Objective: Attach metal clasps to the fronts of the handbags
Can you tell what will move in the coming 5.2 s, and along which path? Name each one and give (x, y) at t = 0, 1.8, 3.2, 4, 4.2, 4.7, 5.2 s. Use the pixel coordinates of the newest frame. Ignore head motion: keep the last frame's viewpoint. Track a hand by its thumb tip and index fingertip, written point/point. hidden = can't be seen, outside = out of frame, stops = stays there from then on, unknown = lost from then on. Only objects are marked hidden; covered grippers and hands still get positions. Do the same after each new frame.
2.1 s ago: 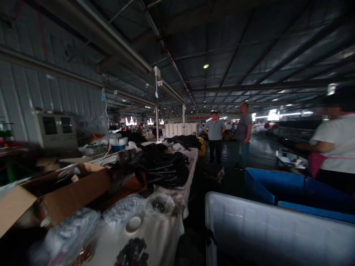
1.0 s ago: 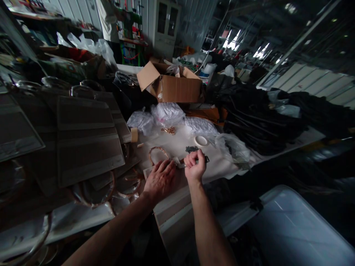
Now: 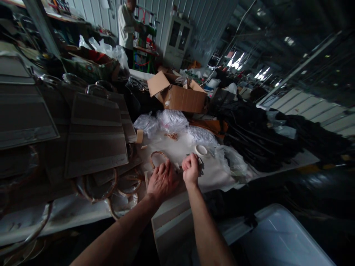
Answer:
metal pliers: (190, 165) (187, 166) (168, 180) (168, 181) (165, 180) (164, 175) (158, 166)
taupe handbag panel with bamboo handle: (172, 207) (170, 206) (166, 211) (167, 209) (168, 207) (168, 206) (165, 197)
left hand: (177, 181)/(172, 164) (177, 181)/(172, 165) (149, 184)/(155, 176) (150, 181)/(153, 179) (150, 181)/(154, 180) (155, 186)/(152, 174) (155, 187)/(152, 174)
right hand: (193, 154)/(191, 165) (187, 153)/(188, 165) (173, 167)/(171, 180) (174, 171)/(171, 184) (169, 170)/(168, 183) (171, 160)/(169, 172) (156, 150)/(159, 163)

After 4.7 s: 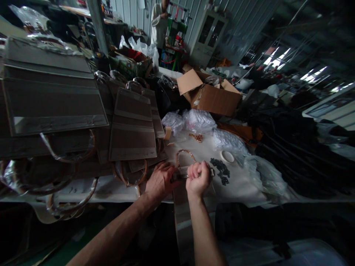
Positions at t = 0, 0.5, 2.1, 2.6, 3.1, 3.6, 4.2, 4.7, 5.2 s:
metal pliers: (195, 175) (189, 164) hidden hidden (215, 171) (202, 176) (195, 176) (255, 182) (245, 173)
taupe handbag panel with bamboo handle: (192, 205) (190, 197) hidden hidden (195, 194) (193, 209) (194, 205) (197, 202) (200, 204)
right hand: (204, 161)/(200, 173) (189, 148)/(190, 161) unknown

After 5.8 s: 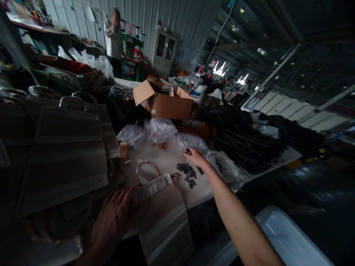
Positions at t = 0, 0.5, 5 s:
metal pliers: (195, 161) (204, 171) hidden
right hand: (186, 155)/(186, 155) (199, 171)/(197, 164) unknown

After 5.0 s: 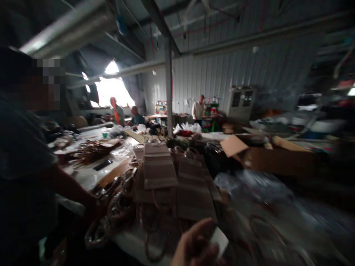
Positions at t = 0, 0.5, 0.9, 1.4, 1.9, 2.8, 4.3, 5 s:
curled strip of adhesive tape: (219, 242) outside outside outside outside outside outside outside
left hand: (224, 255)/(225, 235) outside/(252, 254) outside outside outside outside outside/(259, 259) (257, 258)/outside

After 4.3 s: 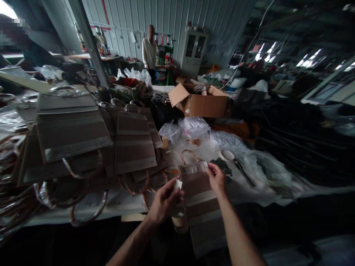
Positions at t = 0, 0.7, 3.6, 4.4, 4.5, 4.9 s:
curled strip of adhesive tape: (179, 214) (172, 239) (171, 213) (165, 226) (165, 228) (161, 236)
left hand: (179, 189)/(179, 179) (171, 186)/(175, 188) (163, 217)/(164, 221) (169, 227)/(162, 237) (170, 230)/(161, 238) (169, 200)/(162, 215)
right hand: (206, 167)/(207, 164) (171, 212)/(168, 198) unknown

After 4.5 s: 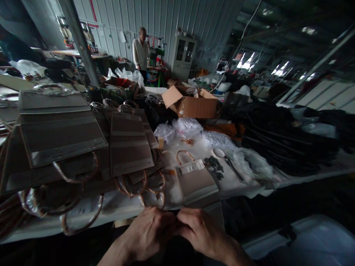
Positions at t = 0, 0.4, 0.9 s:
curled strip of adhesive tape: (167, 225) (164, 233) hidden
left hand: (173, 226)/(165, 235) (171, 198)/(164, 213) (185, 198)/(184, 201)
right hand: (174, 230)/(179, 235) (181, 221)/(178, 221) (185, 168)/(186, 170)

